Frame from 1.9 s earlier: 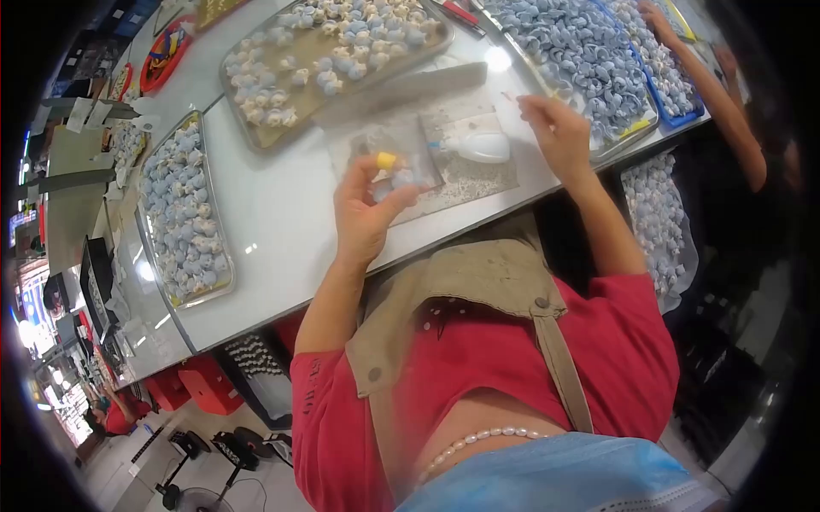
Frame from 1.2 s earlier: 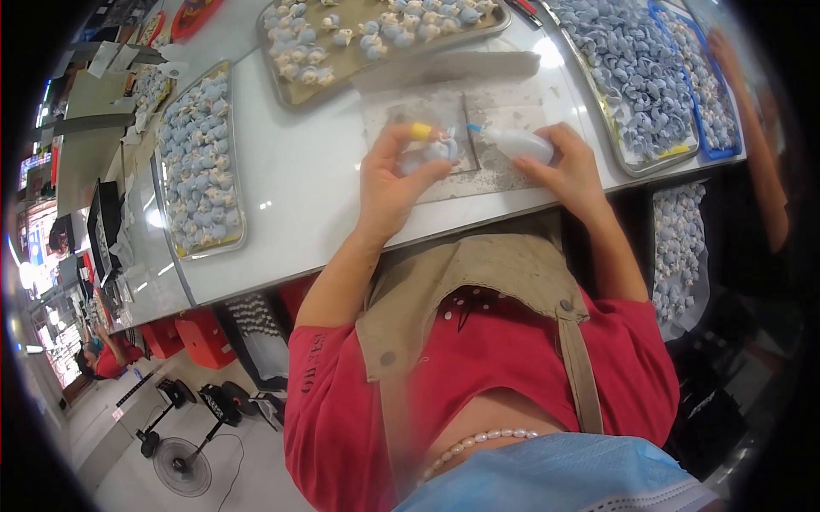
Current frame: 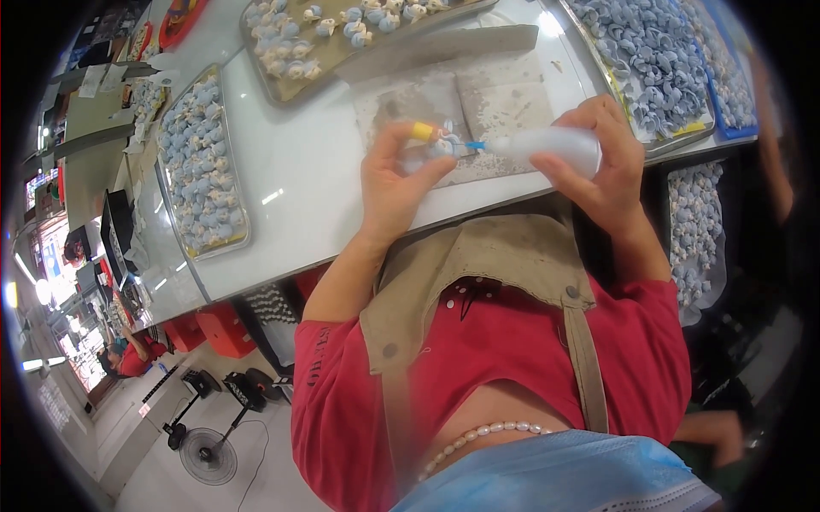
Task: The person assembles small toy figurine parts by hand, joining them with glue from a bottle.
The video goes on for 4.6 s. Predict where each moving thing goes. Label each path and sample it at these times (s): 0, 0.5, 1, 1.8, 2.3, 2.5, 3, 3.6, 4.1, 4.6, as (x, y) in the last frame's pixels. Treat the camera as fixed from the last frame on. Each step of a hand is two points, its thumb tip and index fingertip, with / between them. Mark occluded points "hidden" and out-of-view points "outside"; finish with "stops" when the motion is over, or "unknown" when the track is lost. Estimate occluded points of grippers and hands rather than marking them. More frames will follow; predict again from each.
white glue bottle with blue nozzle: (551, 150) (540, 154) (536, 154) (535, 153) (570, 124) (547, 108) (516, 108) stops
small blue and cream figurine: (443, 146) (442, 151) (440, 152) (437, 152) (431, 151) (425, 171) (456, 175) (449, 173) (453, 168) (433, 163)
small blue and cream figurine: (413, 159) (412, 163) (410, 164) (408, 165) (403, 164) (409, 169) (426, 185) (418, 186) (419, 182) (402, 179)
left hand: (452, 166)/(434, 133) (451, 171)/(436, 139) (448, 170)/(432, 138) (446, 170)/(430, 138) (438, 167)/(419, 137) (425, 190)/(410, 151) (461, 197)/(444, 156) (455, 193)/(439, 154) (455, 185)/(442, 150) (437, 181)/(423, 146)
right hand: (538, 156)/(563, 129) (524, 161)/(551, 133) (520, 159)/(546, 134) (513, 161)/(542, 133) (567, 122)/(570, 108) (560, 101)/(554, 102) (592, 82)/(593, 76) (565, 69)/(568, 68) (578, 40)/(575, 34) (546, 60)/(543, 51)

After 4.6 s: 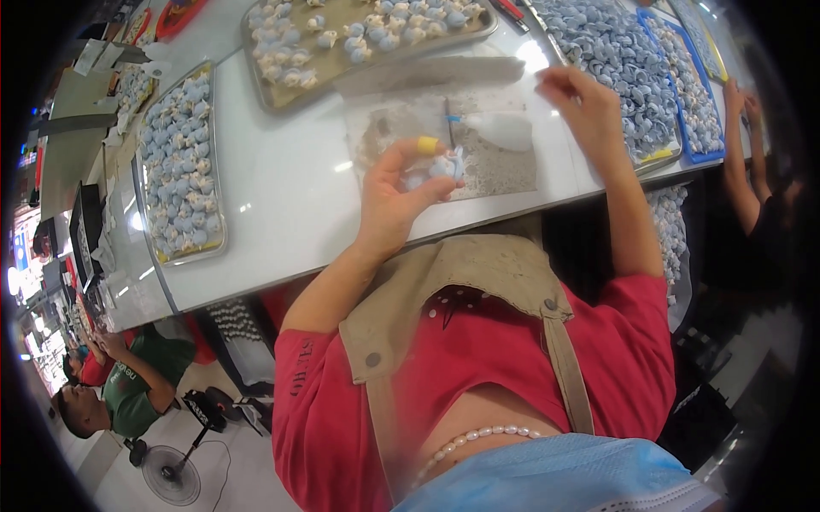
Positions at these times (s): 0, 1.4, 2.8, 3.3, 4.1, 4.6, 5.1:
small blue and cream figurine: (446, 166) (440, 188) (425, 189) (427, 187) (417, 187) (412, 190) (414, 194)
small blue and cream figurine: (415, 179) (417, 196) (401, 197) (398, 195) (388, 191) (380, 194) (382, 198)
left hand: (449, 182)/(437, 150) (452, 198)/(438, 175) (438, 201)/(423, 179) (438, 202)/(422, 168) (426, 200)/(415, 171) (414, 200)/(407, 171) (417, 204)/(410, 181)
right hand: (547, 87)/(544, 79) (481, 196)/(469, 185) (462, 193)/(448, 184) (459, 196)/(450, 184) (449, 186)/(439, 176) (447, 193)/(432, 184) (445, 194)/(434, 191)

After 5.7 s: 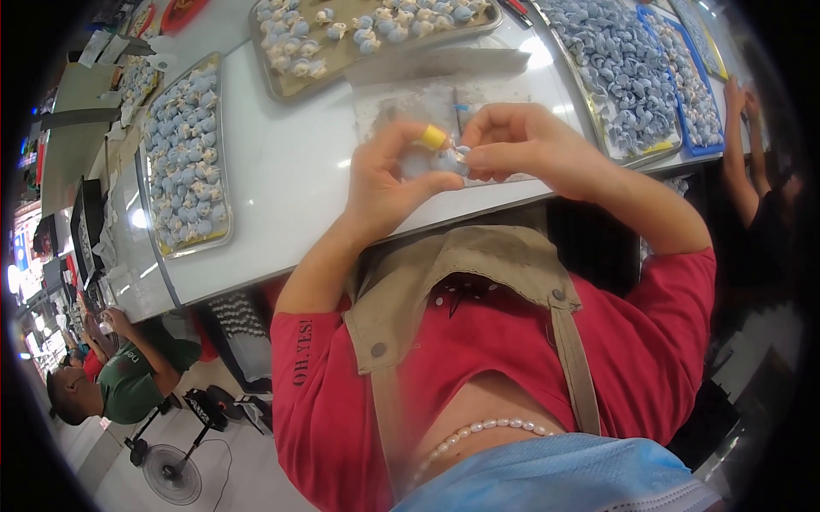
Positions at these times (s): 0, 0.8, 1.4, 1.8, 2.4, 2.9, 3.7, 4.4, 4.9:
small blue and cream figurine: (452, 160) (440, 156) (454, 137) (459, 133) (445, 116) (460, 93) (434, 113) (448, 120) (453, 108)
left hand: (456, 181)/(441, 144) (448, 181)/(426, 145) (445, 153)/(441, 112) (455, 145)/(447, 103) (439, 134)/(435, 98) (445, 101)/(444, 68) (427, 107)/(432, 85) (434, 116)/(439, 93) (444, 105)/(446, 82)
right hand: (475, 159)/(473, 152) (460, 161)/(467, 156) (474, 149)/(484, 140) (482, 146)/(492, 135) (464, 131)/(477, 121) (476, 118)/(475, 68) (547, 121)/(547, 107) (577, 97)/(579, 86) (583, 92)/(583, 79)

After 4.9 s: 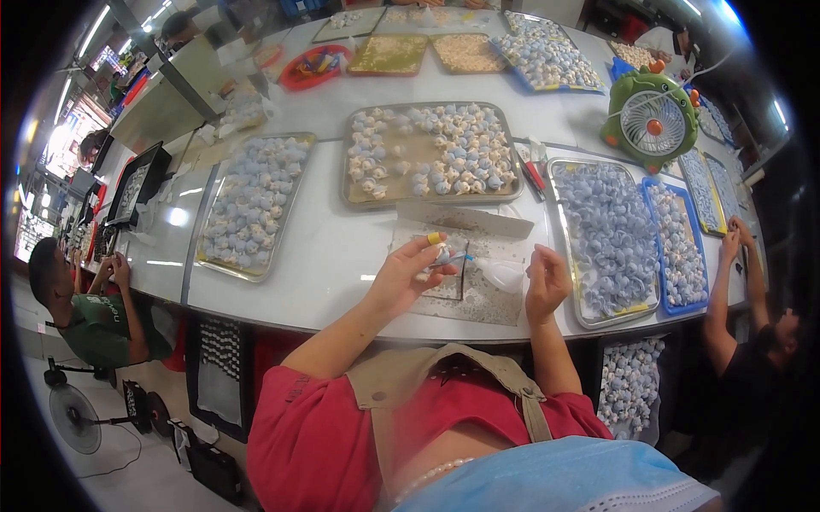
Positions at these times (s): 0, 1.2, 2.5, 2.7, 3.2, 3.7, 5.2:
small blue and cream figurine: (439, 255) (424, 255) (455, 252) (454, 254) (452, 263) (457, 254) (463, 262)
small blue and cream figurine: hidden (409, 274) hidden hidden hidden hidden (444, 282)
left hand: (434, 251)/(442, 237) (417, 250)/(428, 233) (446, 263)/(458, 236) (451, 260)/(461, 241) (446, 266)/(456, 249) (452, 255)/(468, 251) (456, 263)/(469, 263)
right hand: (536, 256)/(538, 247) (532, 255)/(534, 247) (454, 267)/(465, 244) (455, 270)/(465, 251) (469, 263)/(464, 256) (469, 261)/(467, 252) (467, 274)/(471, 253)

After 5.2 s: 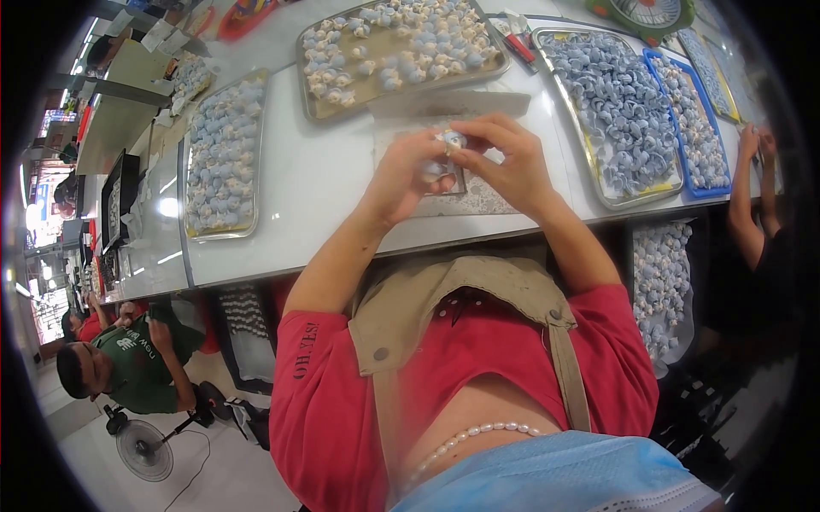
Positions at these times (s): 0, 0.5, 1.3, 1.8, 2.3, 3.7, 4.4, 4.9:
small blue and cream figurine: (451, 141) (455, 133) (460, 150) (463, 149) (464, 148) (480, 146) (582, 119) (554, 128)
small blue and cream figurine: (433, 169) (438, 159) hidden hidden hidden hidden (438, 178) (434, 193)
left hand: (442, 143)/(460, 141) (447, 136)/(468, 131) (456, 159)/(455, 126) (459, 156)/(458, 126) (461, 156)/(458, 125) (461, 158)/(461, 133) (431, 169)/(440, 147) (425, 167)/(436, 158)
right hand: (459, 153)/(459, 128) (466, 149)/(462, 117) (470, 169)/(469, 133) (473, 166)/(471, 132) (476, 161)/(479, 134) (481, 161)/(486, 129) (607, 120)/(583, 111) (572, 125)/(557, 115)

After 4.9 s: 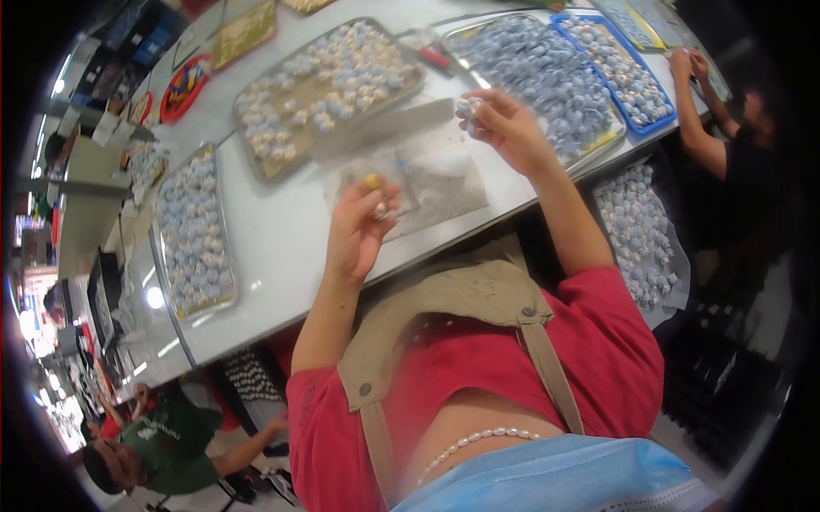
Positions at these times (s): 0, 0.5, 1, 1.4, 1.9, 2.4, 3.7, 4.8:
white glue bottle with blue nozzle: (443, 163) (443, 163) (443, 163) (443, 163) (443, 163) (443, 163) (443, 163) (472, 169)
small blue and cream figurine: (469, 113) (397, 171) (295, 146) (243, 143) (243, 152) (258, 148) (379, 181) (376, 173)
small blue and cream figurine: (381, 209) (336, 187) (296, 169) (249, 159) (246, 167) hidden hidden hidden
left hand: (365, 187)/(374, 176) (383, 175)/(394, 161) (277, 155)/(290, 138) (231, 155)/(240, 137) (232, 161)/(241, 147) (258, 156)/(255, 141) (385, 195)/(378, 176) (379, 188)/(365, 170)
right hand: (484, 104)/(469, 101) (407, 188)/(394, 158) (340, 59)/(340, 55) outside outside (321, 4)/(318, 5) (452, 136)/(450, 120) (464, 168)/(462, 156)

